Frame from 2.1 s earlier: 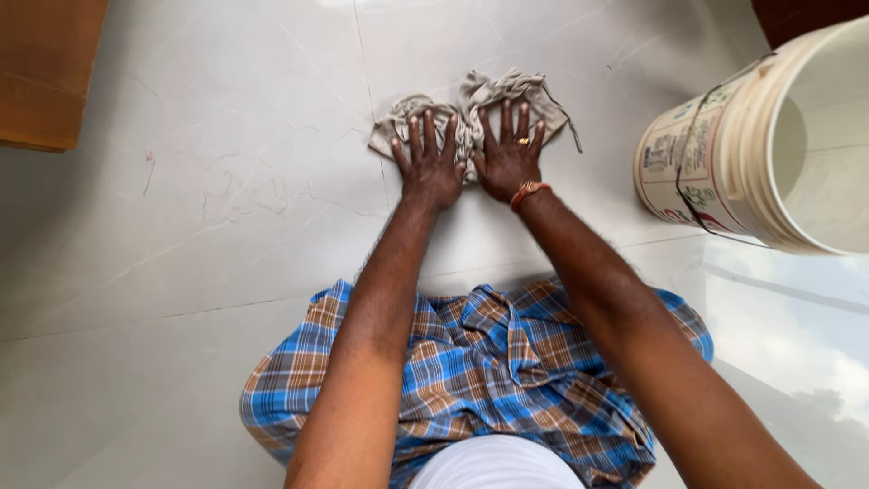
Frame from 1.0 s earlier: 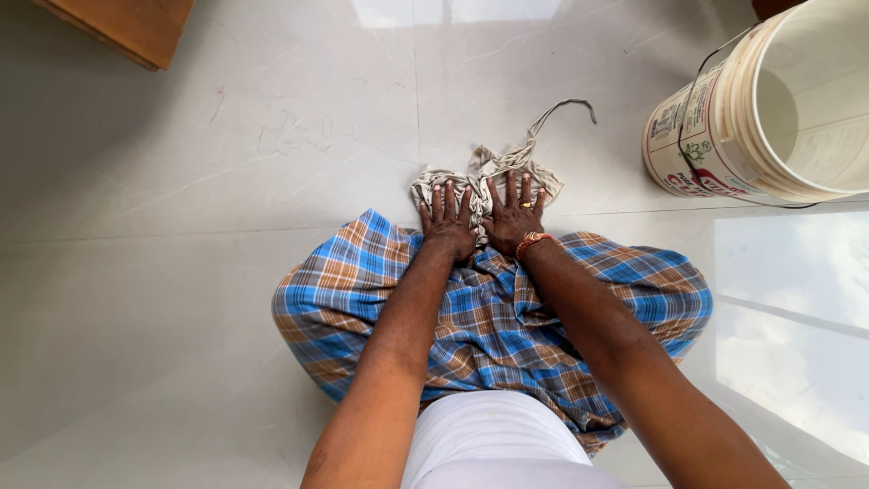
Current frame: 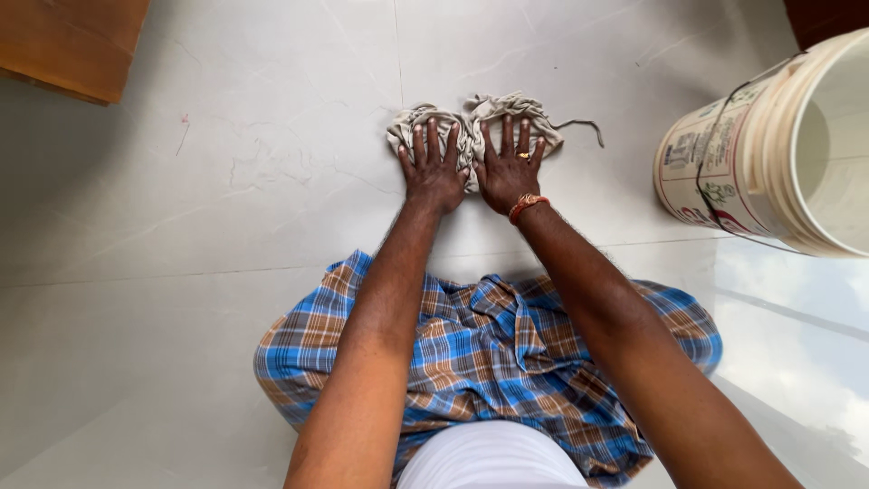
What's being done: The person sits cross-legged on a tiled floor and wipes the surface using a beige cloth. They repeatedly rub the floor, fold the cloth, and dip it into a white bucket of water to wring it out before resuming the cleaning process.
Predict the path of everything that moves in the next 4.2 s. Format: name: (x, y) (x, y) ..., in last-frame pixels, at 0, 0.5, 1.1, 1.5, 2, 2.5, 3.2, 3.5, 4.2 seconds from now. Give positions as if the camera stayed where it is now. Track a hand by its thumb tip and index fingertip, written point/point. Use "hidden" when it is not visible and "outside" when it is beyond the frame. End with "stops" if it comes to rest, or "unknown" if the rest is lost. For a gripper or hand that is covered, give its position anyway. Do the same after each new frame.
beige cloth: (471, 133) (471, 206) (445, 139) (427, 51) (437, 98) (476, 219) (474, 204) (474, 196) (485, 196)
left hand: (469, 172)/(453, 125) (470, 248)/(451, 203) (445, 173)/(418, 128) (427, 83)/(398, 34) (440, 137)/(416, 93) (475, 258)/(455, 213) (474, 240)/(458, 194) (473, 230)/(458, 185) (480, 238)/(467, 193)
right hand: (473, 164)/(484, 124) (473, 239)/(483, 196) (449, 166)/(461, 124) (435, 79)/(443, 38) (448, 136)/(454, 95) (483, 256)/(489, 214) (481, 234)/(485, 194) (479, 224)/(485, 187) (488, 222)/(500, 184)

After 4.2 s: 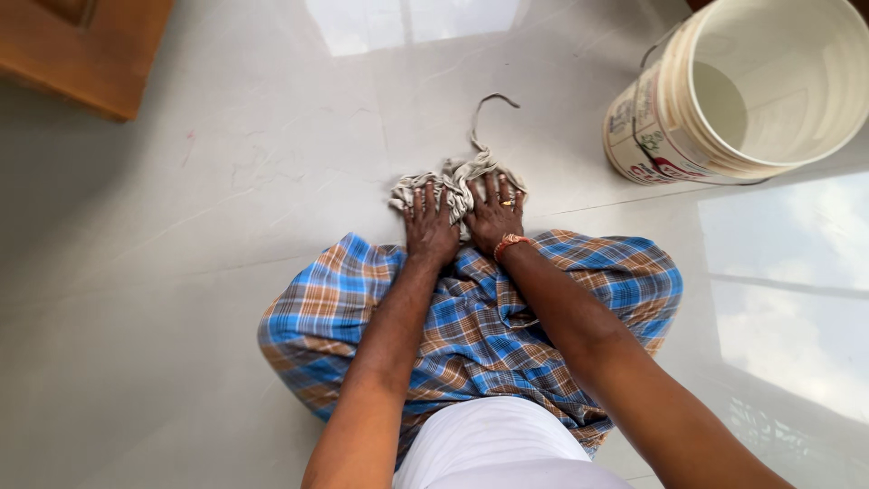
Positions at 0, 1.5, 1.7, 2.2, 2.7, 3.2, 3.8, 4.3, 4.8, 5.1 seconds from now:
beige cloth: (459, 187) (509, 82) (494, 139) (476, 193) (466, 191) (462, 134) (466, 67) (465, 142) (458, 183) (455, 183)
left hand: (459, 226)/(442, 186) (504, 125)/(497, 83) (490, 184)/(481, 142) (479, 246)/(463, 205) (473, 239)/(453, 197) (469, 179)/(450, 134) (471, 104)/(451, 61) (468, 194)/(451, 149) (435, 204)/(395, 176) (404, 189)/(389, 172)
right hand: (465, 211)/(472, 176) (510, 114)/(514, 79) (496, 172)/(498, 136) (477, 232)/(479, 189) (469, 226)/(469, 185) (465, 165)/(472, 127) (470, 96)/(482, 58) (470, 182)/(477, 143) (489, 188)/(515, 154) (515, 168)/(513, 154)

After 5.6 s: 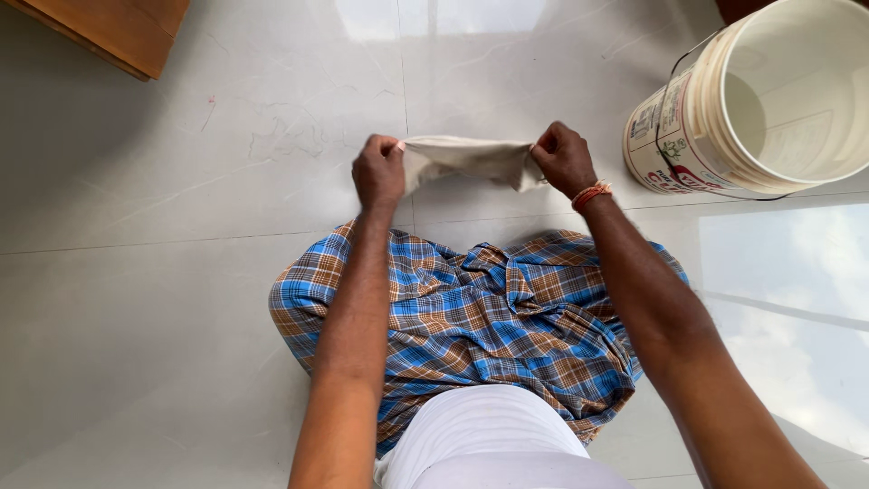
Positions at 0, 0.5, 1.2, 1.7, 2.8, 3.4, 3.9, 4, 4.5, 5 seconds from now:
beige cloth: (468, 159) (429, 113) (377, 161) (385, 173) (302, 118) (371, 168) (454, 174) (476, 175) (462, 177) (474, 155)
left hand: (400, 145)/(397, 147) (343, 80)/(337, 78) (304, 188)/(295, 182) (384, 194)/(372, 157) (279, 125)/(241, 96) (361, 204)/(322, 158) (461, 216)/(449, 162) (472, 213)/(460, 168) (398, 168)/(382, 127) (383, 117)/(382, 100)
right hand: (531, 150)/(540, 147) (522, 98)/(533, 91) (478, 179)/(480, 163) (401, 193)/(428, 156) (368, 177)/(365, 133) (446, 213)/(442, 185) (557, 206)/(554, 184) (568, 197)/(574, 190) (522, 172)/(516, 157) (542, 86)/(539, 84)

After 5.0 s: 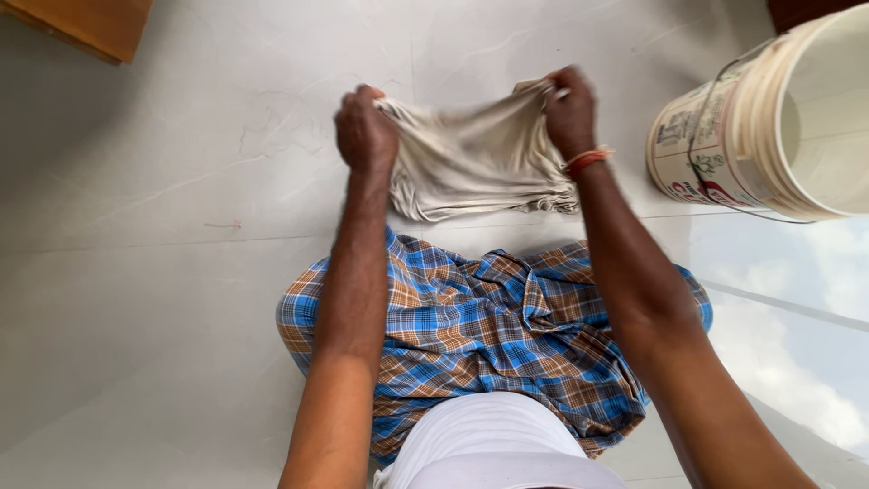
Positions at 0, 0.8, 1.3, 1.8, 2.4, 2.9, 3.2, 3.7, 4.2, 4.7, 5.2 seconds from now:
beige cloth: (475, 159) (484, 165) (471, 164) (481, 147) (504, 106) (483, 157) (478, 169) (584, 111) (834, 97) (665, 182) (615, 181)
white plastic bucket: (771, 125) (771, 125) (771, 125) (771, 125) (771, 125) (771, 125) (771, 125) (771, 125) (824, 86) (729, 147) (680, 183)
left hand: (380, 117)/(379, 99) (417, 216)/(402, 190) (453, 204)/(423, 162) (474, 160)/(435, 122) (499, 116)/(467, 80) (487, 192)/(464, 155) (487, 205)/(484, 180) (578, 110)/(597, 104) (761, 155)/(781, 119) (650, 194)/(662, 185) (629, 225)/(620, 211)
right hand: (549, 87)/(546, 85) (583, 200)/(591, 182) (492, 182)/(528, 151) (499, 145)/(542, 119) (515, 86)/(545, 53) (494, 181)/(512, 145) (489, 201)/(497, 169) (583, 120)/(612, 94) (858, 91)/(863, 82) (681, 153)/(677, 155) (578, 194)/(576, 177)

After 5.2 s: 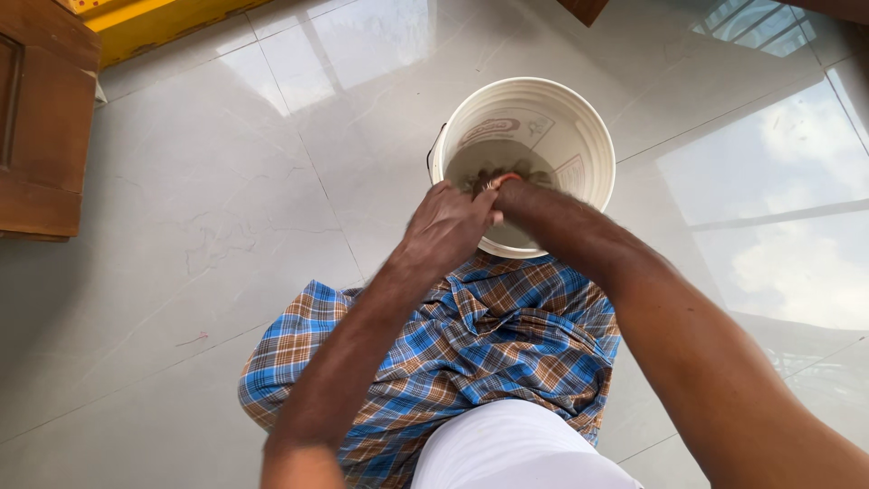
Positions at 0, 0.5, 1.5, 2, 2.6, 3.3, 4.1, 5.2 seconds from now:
beige cloth: (500, 177) (500, 200) (486, 145) (496, 198) (497, 138) (508, 203) (534, 68) (506, 115)
white plastic bucket: (521, 167) (498, 165) stops
left hand: (490, 219)/(484, 209) (469, 157)/(471, 149) (467, 100)/(473, 96) (478, 131)/(485, 122) (454, 118)/(464, 92) (462, 118)/(472, 87) (480, 141)/(472, 102) (477, 136)/(474, 117)
right hand: (473, 199)/(468, 185) (483, 180)/(480, 170) (494, 140)/(490, 141) (459, 178)/(460, 175) (491, 100)/(497, 111) (503, 183)/(496, 184) (583, 26)/(586, 2) (510, 125)/(510, 94)

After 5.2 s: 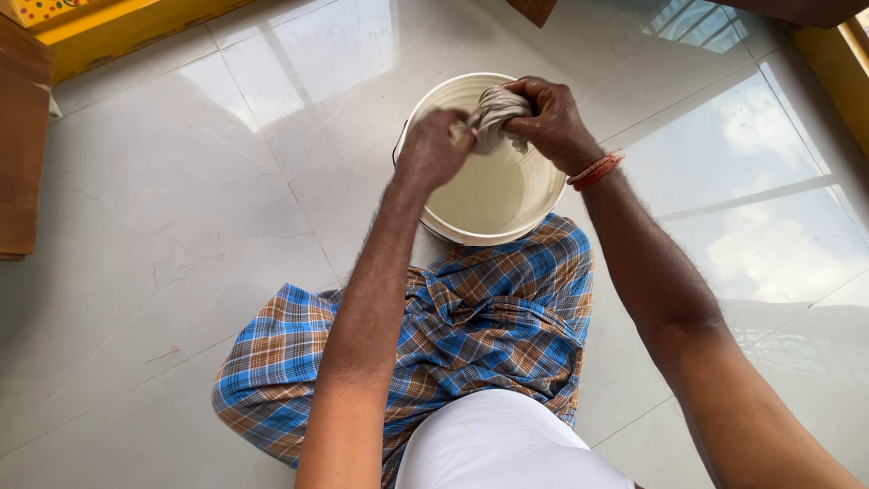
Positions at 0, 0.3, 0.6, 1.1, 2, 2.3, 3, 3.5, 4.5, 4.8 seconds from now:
beige cloth: (497, 115) (486, 137) (489, 131) (494, 175) (468, 162) (480, 150) (473, 175) (498, 171) (605, 72) (478, 94)
white plastic bucket: (485, 160) (485, 160) (485, 160) (485, 160) (485, 160) (485, 160) (485, 160) (497, 173) (589, 115) (589, 115)
left hand: (469, 136)/(465, 117) (473, 145)/(469, 144) (470, 144)/(467, 133) (478, 177)/(498, 133) (468, 195)/(466, 189) (465, 168)/(472, 134) (467, 197)/(464, 186) (468, 192)/(459, 190) (571, 105)/(559, 82) (477, 97)/(475, 91)
right hand: (501, 126)/(500, 95) (490, 134)/(497, 100) (476, 166)/(477, 132) (480, 189)/(488, 184) (469, 166)/(474, 146) (484, 171)/(488, 162) (480, 171)/(485, 167) (498, 182)/(517, 154) (607, 65)/(623, 63) (490, 86)/(494, 84)

